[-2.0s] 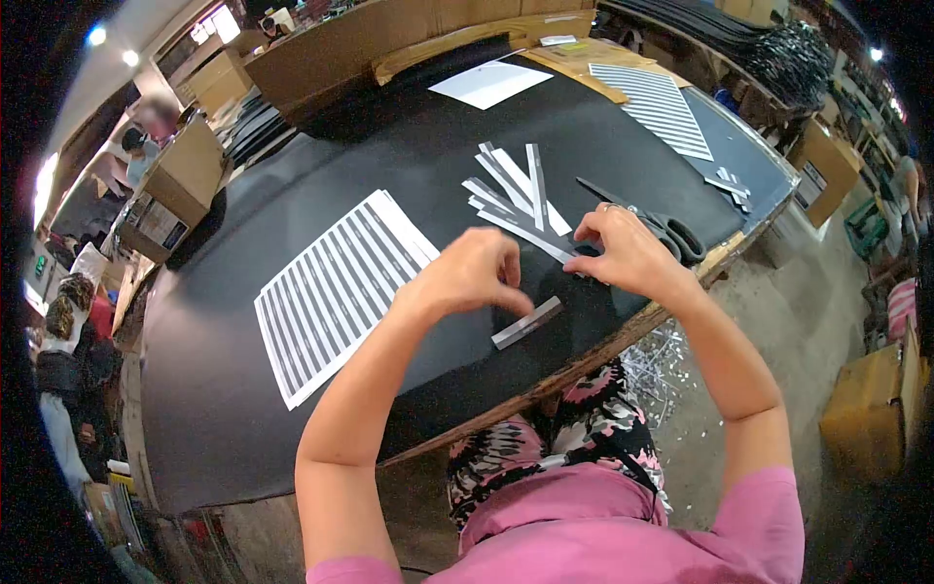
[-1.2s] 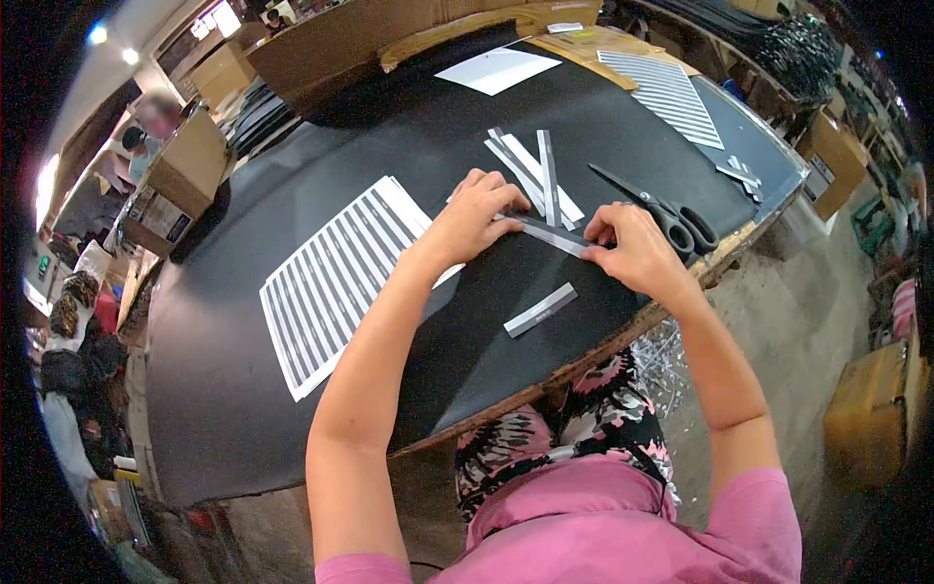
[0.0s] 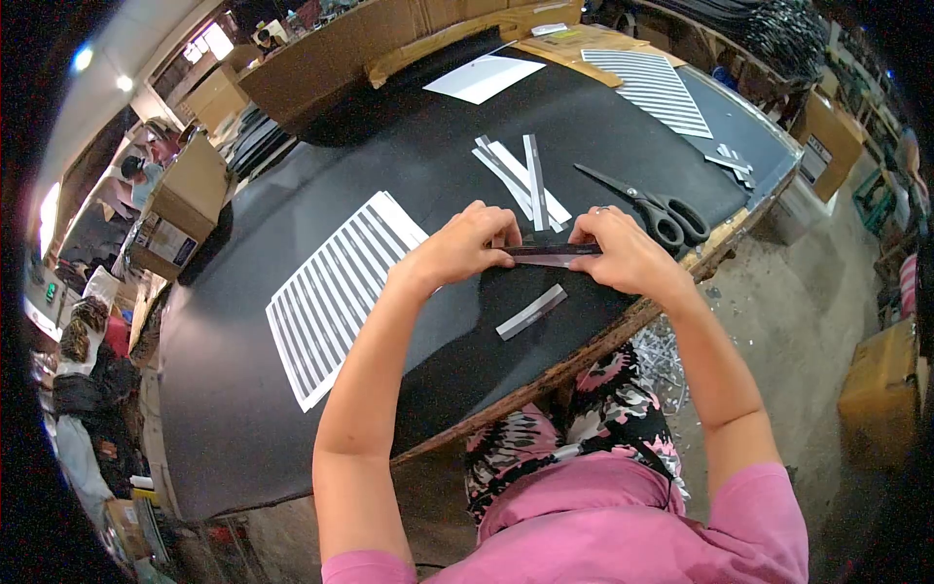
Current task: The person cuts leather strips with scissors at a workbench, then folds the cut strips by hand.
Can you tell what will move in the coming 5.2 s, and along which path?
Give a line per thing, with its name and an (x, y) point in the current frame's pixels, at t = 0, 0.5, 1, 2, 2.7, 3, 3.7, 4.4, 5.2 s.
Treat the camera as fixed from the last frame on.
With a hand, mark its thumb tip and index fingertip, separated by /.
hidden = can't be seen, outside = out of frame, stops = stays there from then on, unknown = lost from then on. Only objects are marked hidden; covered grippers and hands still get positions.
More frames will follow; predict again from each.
left hand: (509, 264)/(512, 243) (514, 263)/(517, 240) (537, 263)/(539, 250) (564, 253)/(571, 241) (563, 259)/(563, 236) (562, 258)/(563, 236) (559, 256)/(565, 240) (525, 262)/(539, 245) (525, 262)/(538, 246)
right hand: (578, 263)/(580, 244) (582, 244)/(582, 233) (612, 249)/(614, 203) (661, 203)/(649, 180) (659, 211)/(640, 190) (651, 211)/(633, 191) (606, 235)/(597, 215) (596, 245)/(590, 238) (565, 304)/(560, 291)

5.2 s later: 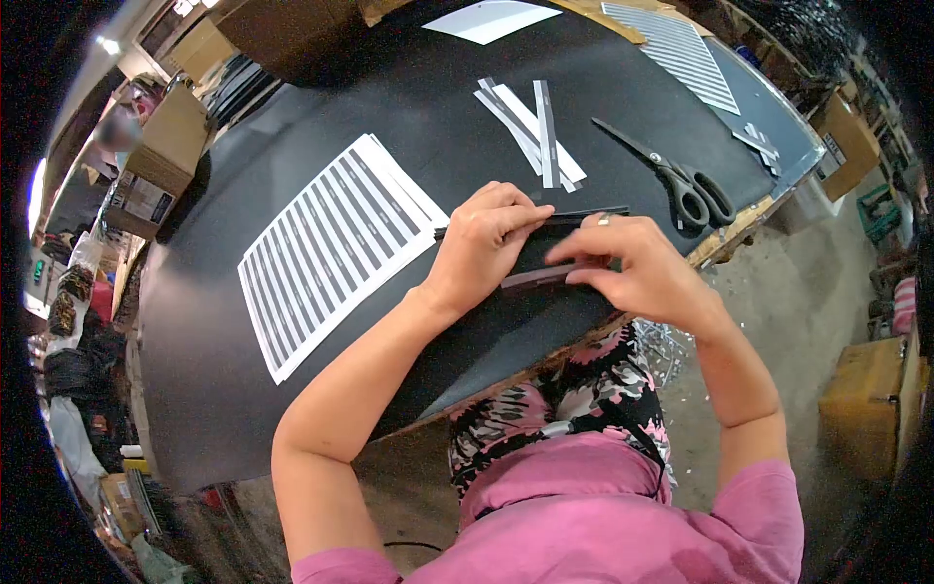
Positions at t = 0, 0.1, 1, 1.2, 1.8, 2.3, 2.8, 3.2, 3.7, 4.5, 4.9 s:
short grey-and-white strip: (540, 276) (555, 279) (583, 213) (584, 213) (635, 196) (572, 262) (581, 256) (582, 225) (577, 217) stops
right hand: (576, 279)/(572, 264) (590, 266)/(584, 255) (608, 219)/(613, 211) (607, 219)/(615, 212) (663, 205)/(664, 194) (599, 270)/(597, 263) (618, 256)/(615, 243) (611, 228)/(612, 217) (604, 223)/(610, 217) (604, 219)/(603, 202) (605, 212)/(605, 203)

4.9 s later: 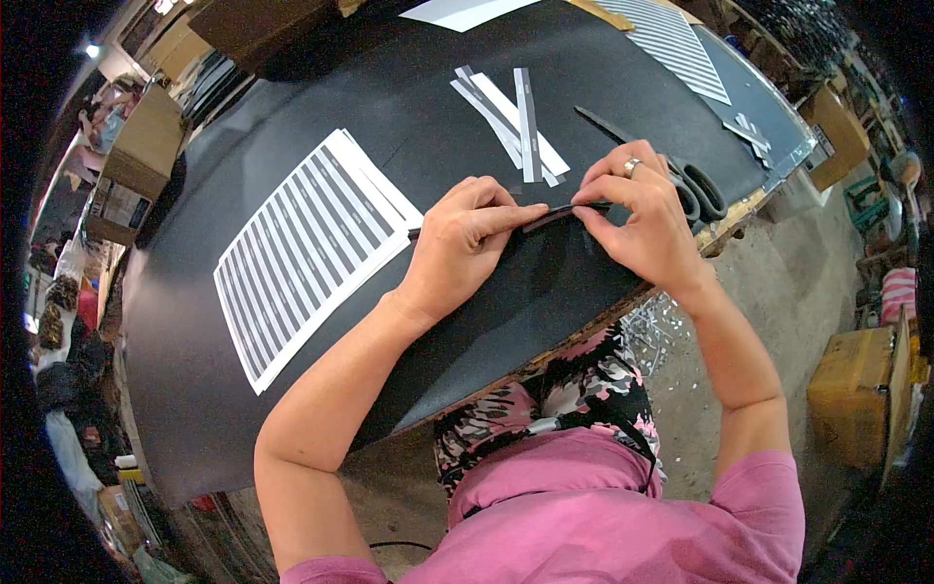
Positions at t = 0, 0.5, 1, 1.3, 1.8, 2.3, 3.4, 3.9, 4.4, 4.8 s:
black scissors: (667, 165) (667, 165) (667, 165) (667, 165) (691, 205) (662, 352) (641, 352) (641, 355) (643, 380) (680, 330)
bundle of long grey-and-white strips: (520, 218) (523, 252) (518, 268) (504, 283) (514, 308) (531, 324) (532, 338) (534, 343) (541, 366) (549, 362)
short grey-and-white strip: (558, 215) (581, 257) (570, 256) (563, 256) (576, 274) hidden hidden hidden hidden hidden
left hand: (505, 227)/(544, 207) (567, 275)/(570, 222) (556, 266)/(566, 243) (541, 258)/(538, 260) (555, 277)/(552, 282) (574, 302)/(569, 302) (579, 320)/(574, 322) (578, 323)/(575, 323) (590, 348)/(587, 348) (593, 347)/(589, 343)
right hand: (590, 209)/(590, 199) (590, 236)/(588, 226) (598, 257)/(592, 246) (680, 171)/(683, 152) (716, 257)/(724, 210) (651, 413)/(666, 356) (624, 421)/(642, 355) (623, 424)/(644, 361) (622, 442)/(643, 390) (638, 387)/(669, 330)

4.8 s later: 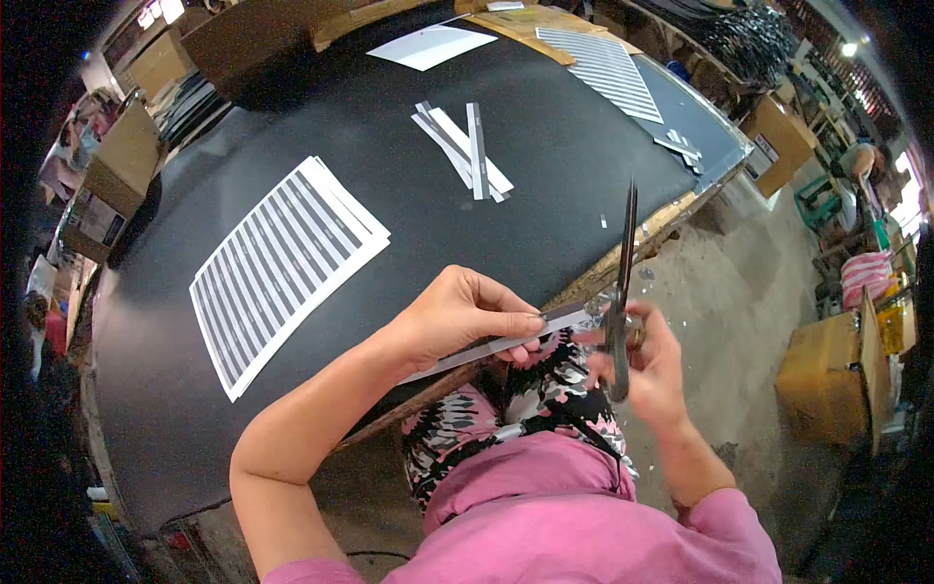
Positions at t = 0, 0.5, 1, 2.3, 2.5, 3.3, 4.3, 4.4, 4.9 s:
black scissors: (619, 310) (565, 201) (526, 179) (547, 360) (530, 353) (526, 351) (514, 346) (516, 343) (515, 334)
bundle of long grey-and-white strips: (502, 342) (483, 298) (465, 308) (431, 299) (434, 302) (434, 304) (432, 315) (432, 310) (433, 287)
left hand: (539, 322)/(537, 325) (504, 286)/(513, 263) (468, 319)/(496, 274) (428, 317)/(453, 276) (429, 323)/(455, 281) (430, 325)/(455, 285) (434, 318)/(454, 277) (435, 303)/(449, 258) (439, 280)/(440, 292)
right hand: (586, 360)/(609, 310) (549, 255)/(565, 208) (527, 234)/(532, 191) (571, 418)/(567, 367) (554, 413)/(553, 363) (548, 413)/(551, 362) (529, 391)/(541, 368) (530, 389)/(544, 369) (520, 379)/(534, 355)

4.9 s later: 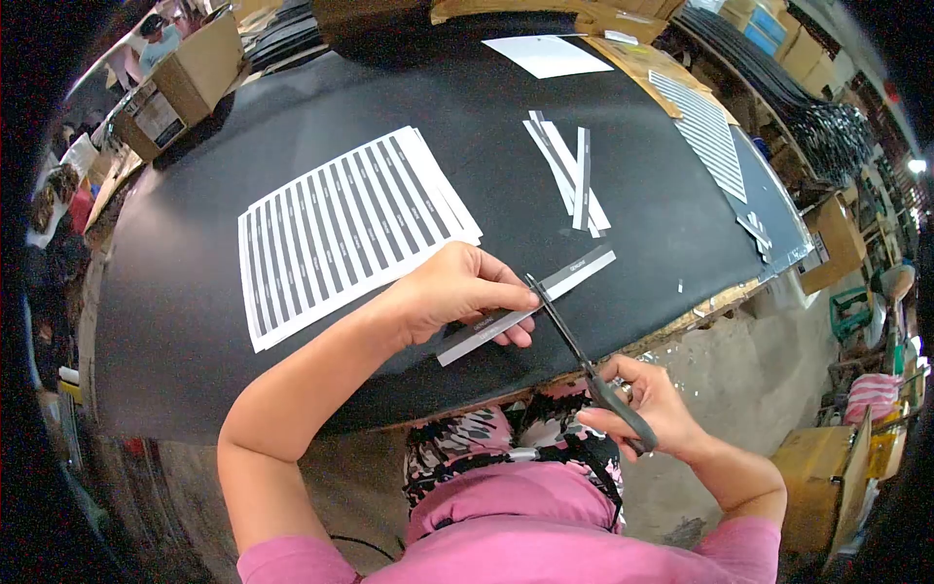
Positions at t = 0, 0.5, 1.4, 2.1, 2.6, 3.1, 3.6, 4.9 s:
black scissors: (593, 375) (584, 362) (581, 363) (650, 218) (645, 212) stops
bundle of long grey-and-white strips: (525, 307) (528, 314) (486, 332) (478, 310) (477, 313) (479, 312) (480, 316) (525, 273)
short grey-and-white strip: hidden hidden (580, 286) (580, 286) (578, 288) (587, 318) stops
left hand: (537, 303)/(528, 313) (539, 305)/(534, 316) (535, 306)/(532, 314) (525, 285)/(517, 294) (524, 294)/(516, 301) (525, 293)/(516, 300) (529, 298)/(517, 304) (526, 286)/(547, 192)
right hand: (581, 418)/(596, 397) (566, 403)/(591, 389) (567, 403)/(595, 391) (651, 244)/(665, 212) (604, 290)/(605, 266) (594, 277)/(595, 250) (588, 288)/(595, 270) (556, 275)/(544, 269)

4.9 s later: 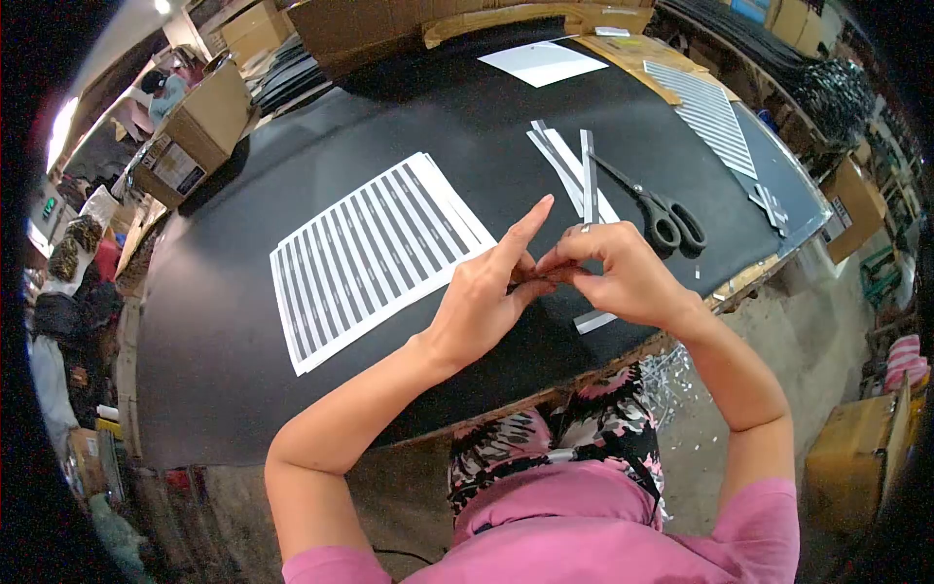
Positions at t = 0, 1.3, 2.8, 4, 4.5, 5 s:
bundle of long grey-and-white strips: (537, 277) (558, 277) (541, 278) (549, 277) (552, 274) (553, 302)
short grey-and-white strip: (598, 317) (598, 317) (546, 283) (545, 284) (546, 283) hidden
left hand: (541, 290)/(545, 199) (519, 289)/(532, 275) (507, 289)/(536, 273) (509, 291)/(542, 280) (509, 286)/(539, 276) (545, 322)/(548, 293)
right hand: (566, 276)/(554, 272) (616, 273)/(613, 262) (574, 279)/(581, 276) (571, 283)/(580, 276) (574, 274)/(572, 245) (569, 298)/(560, 249)

